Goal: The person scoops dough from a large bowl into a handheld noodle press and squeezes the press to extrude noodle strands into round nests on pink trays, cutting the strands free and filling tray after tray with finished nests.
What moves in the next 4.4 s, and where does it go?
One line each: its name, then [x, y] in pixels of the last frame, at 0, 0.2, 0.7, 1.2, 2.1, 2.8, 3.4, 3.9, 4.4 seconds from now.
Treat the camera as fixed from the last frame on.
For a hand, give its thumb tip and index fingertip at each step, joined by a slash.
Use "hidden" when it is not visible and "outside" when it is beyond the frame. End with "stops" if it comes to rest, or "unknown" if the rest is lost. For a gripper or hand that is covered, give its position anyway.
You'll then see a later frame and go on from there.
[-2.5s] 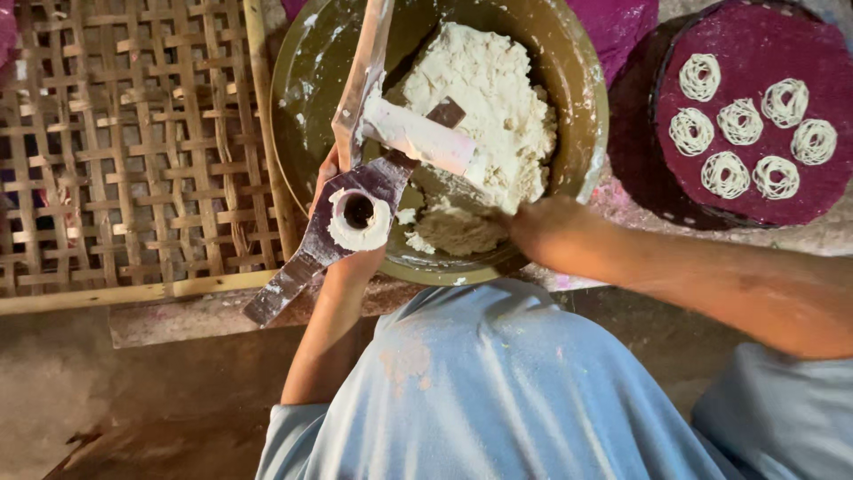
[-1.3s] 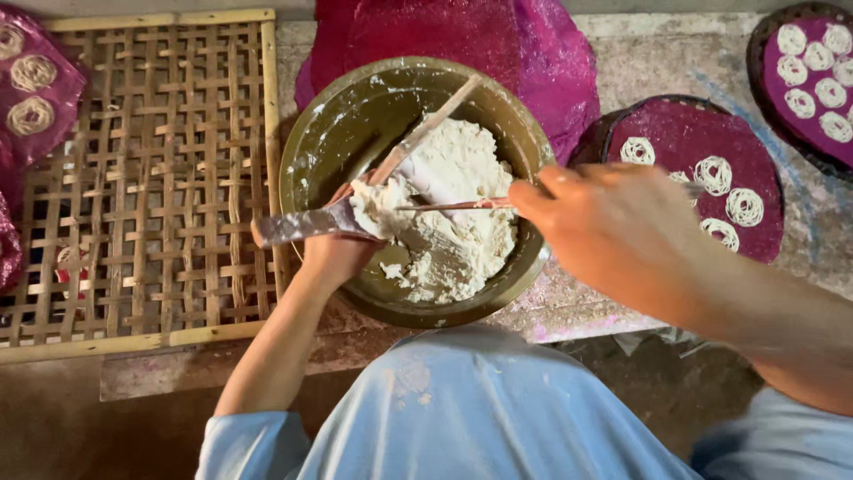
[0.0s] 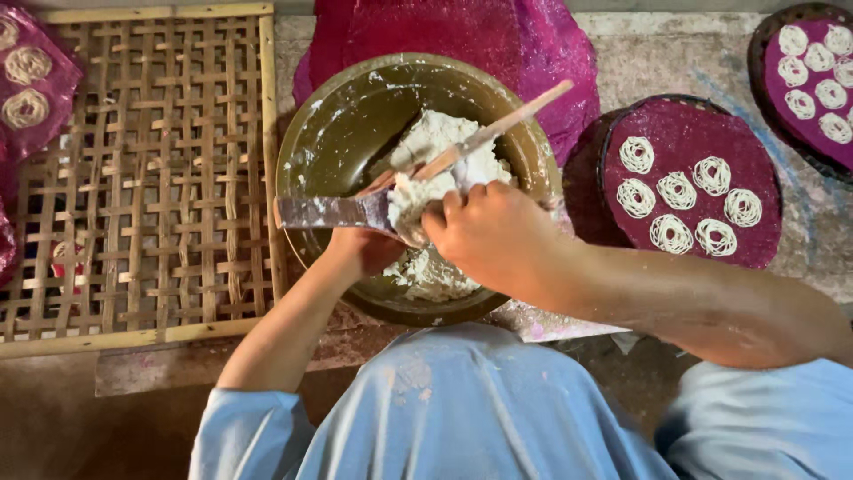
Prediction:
wooden noodle press: [395, 200] [357, 189] [338, 169] [354, 160] [514, 233] [632, 283] outside outside [764, 195]
thin wooden spatula: [490, 198] [486, 198] [461, 180] [461, 187] hidden hidden [502, 253] stops
left hand: [386, 174]/[409, 169] [375, 206]/[391, 178] [380, 174]/[361, 142] [384, 176]/[379, 141] [467, 289]/[476, 257] [615, 338]/[626, 284] [634, 139]/[625, 134] [632, 211]/[600, 188] [716, 157]/[701, 127]
right hand: [467, 227]/[453, 210] [517, 211]/[489, 180] [501, 203]/[485, 181] [471, 214]/[463, 188] [602, 213]/[661, 137] [725, 343]/[696, 256] outside/[830, 287] outside/[851, 233] [843, 236]/[759, 263]

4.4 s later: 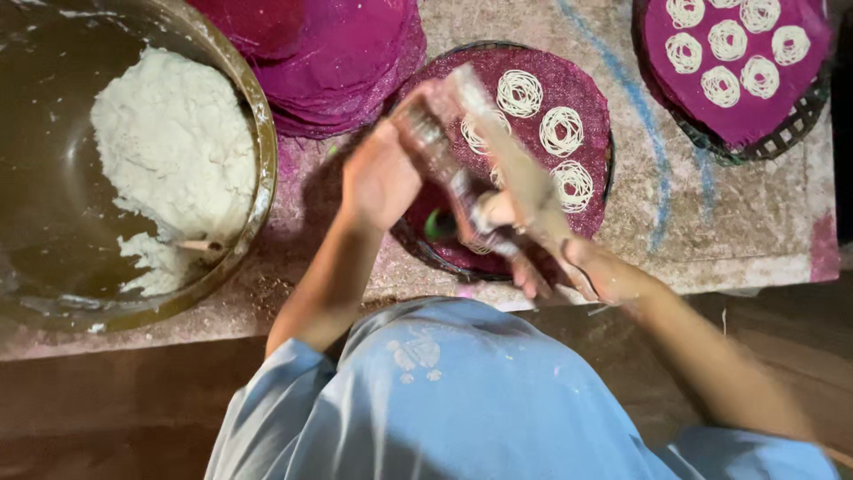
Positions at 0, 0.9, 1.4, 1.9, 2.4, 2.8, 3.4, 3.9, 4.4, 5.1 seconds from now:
wooden noodle press: [490, 187] [483, 126] [492, 117] [493, 111] [467, 105] [450, 83] [450, 54] [473, 46] [488, 45] [471, 15]
left hand: [391, 137]/[421, 89] [387, 30]/[414, 44] [397, 25]/[428, 36] [425, 106]/[448, 114] [343, 6]/[396, 9] outside/[363, 18] outside [406, 69]/[431, 80] outside outside
right hand: [573, 244]/[515, 262] [546, 164]/[547, 208] [557, 154]/[561, 197] [553, 157]/[545, 180] [541, 122]/[527, 177] [509, 96]/[530, 147] [517, 73]/[531, 111] [530, 79]/[534, 111] [552, 61]/[545, 114] [531, 33]/[526, 58]

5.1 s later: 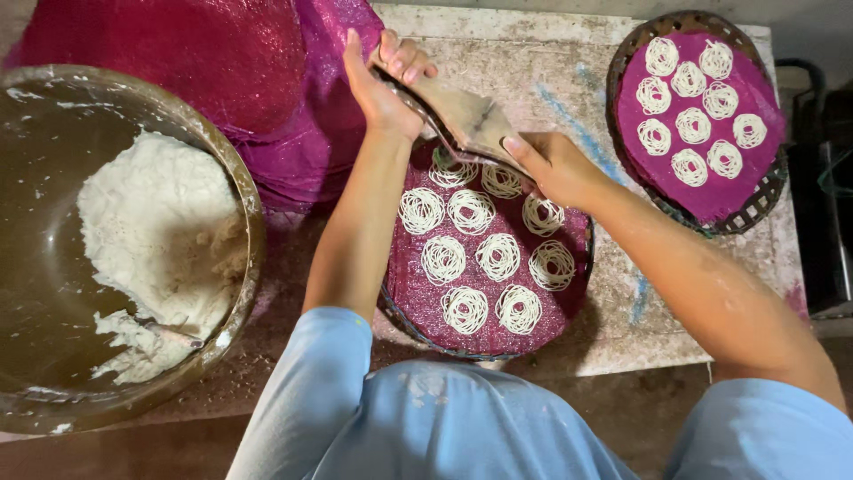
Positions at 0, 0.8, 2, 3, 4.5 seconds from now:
wooden noodle press: [456, 120] [503, 100] [719, 282] [701, 324] outside
round dark pink mesh sheet: [173, 56] [173, 56] [274, 90] [507, 279] [393, 279]
left hand: [353, 33]/[385, 64] [441, 97]/[449, 100] [348, 11]/outside [516, 378]/[528, 335] outside
right hand: [512, 140]/[508, 154] [543, 133]/[543, 153] [700, 352]/[649, 327] [688, 397]/[636, 382] [130, 340]/[90, 281]

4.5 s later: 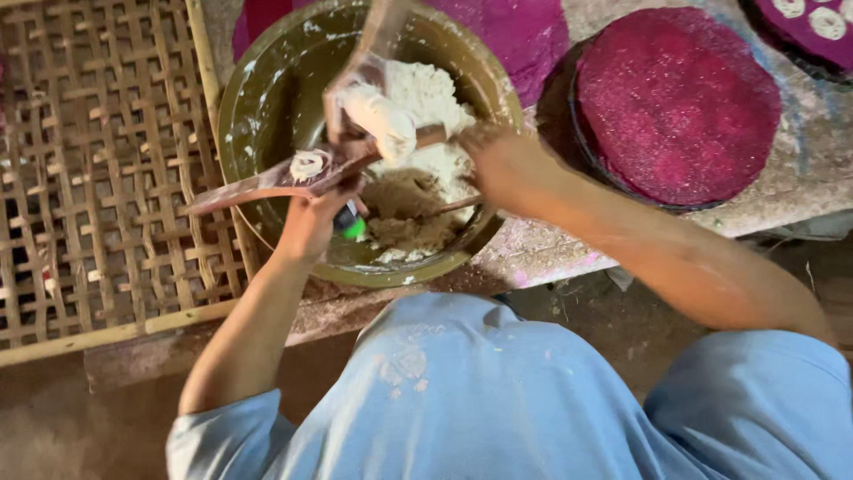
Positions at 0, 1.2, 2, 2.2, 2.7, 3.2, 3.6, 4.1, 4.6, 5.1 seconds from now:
wooden noodle press: [333, 140] [318, 165] [353, 156] [321, 152] [293, 138] [302, 117] [329, 133] [329, 142] [347, 150] [337, 156]
thin wooden spatula: [446, 208] [467, 202] [463, 147] [461, 128] [437, 135] [418, 132] [432, 159] [481, 120] [489, 127] [498, 149]
left hand: [357, 188]/[359, 173] [347, 165]/[315, 117] [400, 184]/[378, 110] [364, 178]/[328, 114] [335, 145]/[324, 108] [341, 123]/[332, 88] [346, 140]/[292, 76] [357, 178]/[353, 144] [391, 184]/[377, 131] [370, 168]/[351, 103]
right hand: [470, 182]/[448, 129] [500, 205]/[476, 192] [418, 183]/[412, 172] [477, 139]/[450, 111] [452, 148]/[436, 131] [433, 159]/[415, 127] [448, 159]/[439, 156] [465, 140]/[460, 137] [423, 165]/[401, 151] [442, 172]/[428, 160]

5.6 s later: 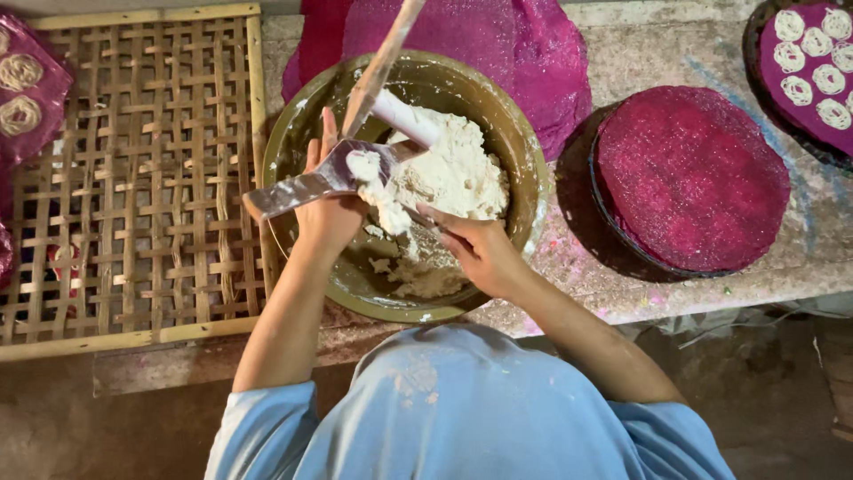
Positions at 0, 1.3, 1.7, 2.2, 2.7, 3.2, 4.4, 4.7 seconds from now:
wooden noodle press: [353, 157] [705, 308] [796, 207] [773, 188] [723, 170] [727, 157] [787, 138] [806, 152]
thin wooden spatula: [426, 221] [443, 248] stops
left hand: [374, 172]/[359, 115] [705, 281]/[713, 270] [774, 278]/[797, 230] [703, 125]/[737, 105] [648, 108]/[665, 110] [658, 95]/[673, 98] [670, 177]/[679, 174] [670, 186]/[666, 180]
right hand: [445, 235]/[428, 203] [751, 335]/[800, 333] outside outside/[793, 253] [791, 200]/[779, 242] [791, 190]/[785, 224] outside/[800, 209] outside/[807, 211]

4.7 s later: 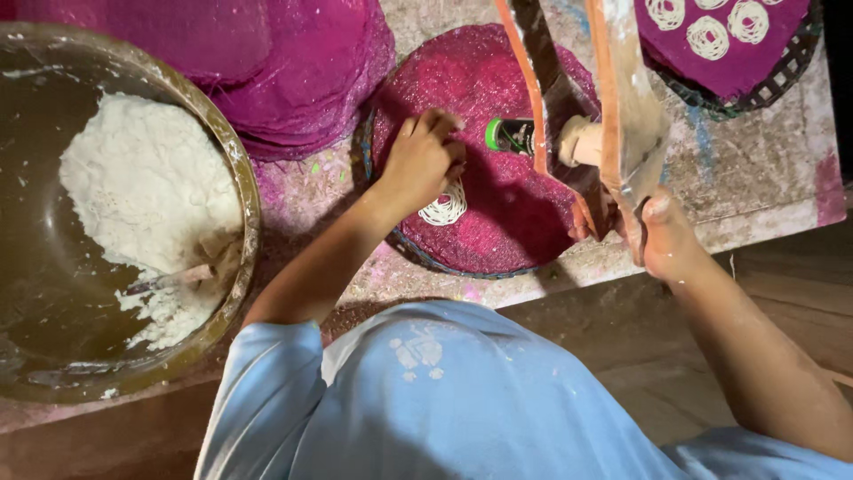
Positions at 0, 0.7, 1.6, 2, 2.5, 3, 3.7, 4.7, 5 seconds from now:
wooden noodle press: [589, 127] [615, 135] [620, 141] [483, 148] [426, 88] [437, 89] [452, 46] [486, 9] [475, 22]
left hand: [458, 169]/[455, 161] [456, 171]/[461, 159] [428, 170]/[444, 165] [355, 53]/[423, 34] [284, 2]/[326, 16] outside/[332, 15] [379, 71]/[403, 78] outside outside
right hand: [661, 204]/[600, 198] [676, 224]/[588, 202] [677, 224]/[585, 196] [564, 186]/[533, 221] [501, 112]/[515, 164] [507, 102]/[527, 155] [519, 86]/[520, 118] [550, 16]/[561, 67] [548, 33]/[558, 86]

